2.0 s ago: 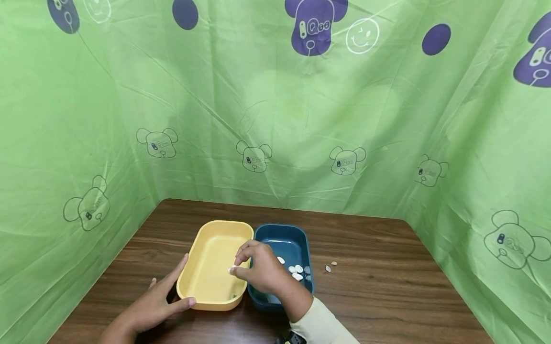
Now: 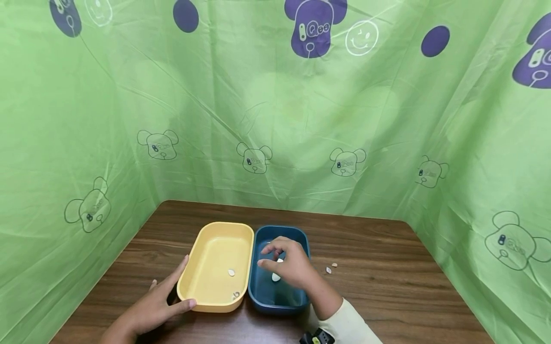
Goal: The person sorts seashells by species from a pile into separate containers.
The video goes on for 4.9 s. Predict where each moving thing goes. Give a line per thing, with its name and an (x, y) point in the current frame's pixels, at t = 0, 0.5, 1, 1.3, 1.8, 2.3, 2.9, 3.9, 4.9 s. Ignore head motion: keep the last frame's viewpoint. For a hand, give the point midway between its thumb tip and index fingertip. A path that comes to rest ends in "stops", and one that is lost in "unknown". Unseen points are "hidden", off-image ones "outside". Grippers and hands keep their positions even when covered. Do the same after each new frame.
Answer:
right hand: (258, 262) (276, 256) (299, 255) (313, 251) (328, 249) (333, 256) (326, 271) (327, 272) (328, 266)

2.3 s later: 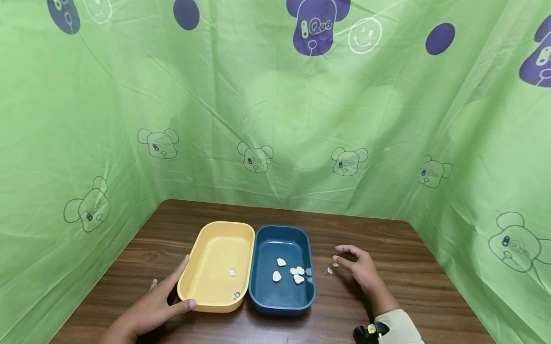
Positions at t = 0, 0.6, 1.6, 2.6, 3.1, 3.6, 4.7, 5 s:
small grey-white patterned seashell: (330, 270) (330, 270) (330, 269) (330, 264) (328, 259) (325, 250) (274, 246) (261, 248)
right hand: (334, 256) (327, 271) (328, 272) (329, 266) (327, 261) (323, 252) (270, 249) (257, 251)

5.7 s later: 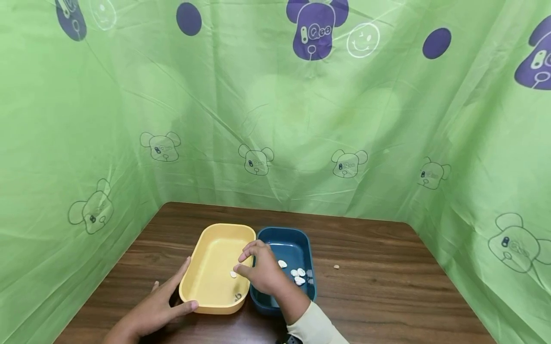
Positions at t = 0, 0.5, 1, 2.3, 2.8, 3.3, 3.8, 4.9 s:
right hand: (234, 270) (226, 271) (235, 267) (287, 252) (304, 253) (319, 257) (331, 259) (336, 269)

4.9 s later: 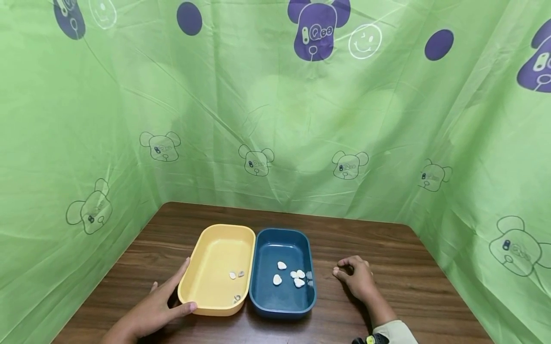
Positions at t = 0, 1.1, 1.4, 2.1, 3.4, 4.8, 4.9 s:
small cream seashell: (336, 269) (336, 268) (336, 268) (339, 265) (332, 252) (272, 246) (267, 247)
right hand: (336, 271) (337, 272) (338, 272) (340, 270) (333, 255) (272, 248) (267, 249)

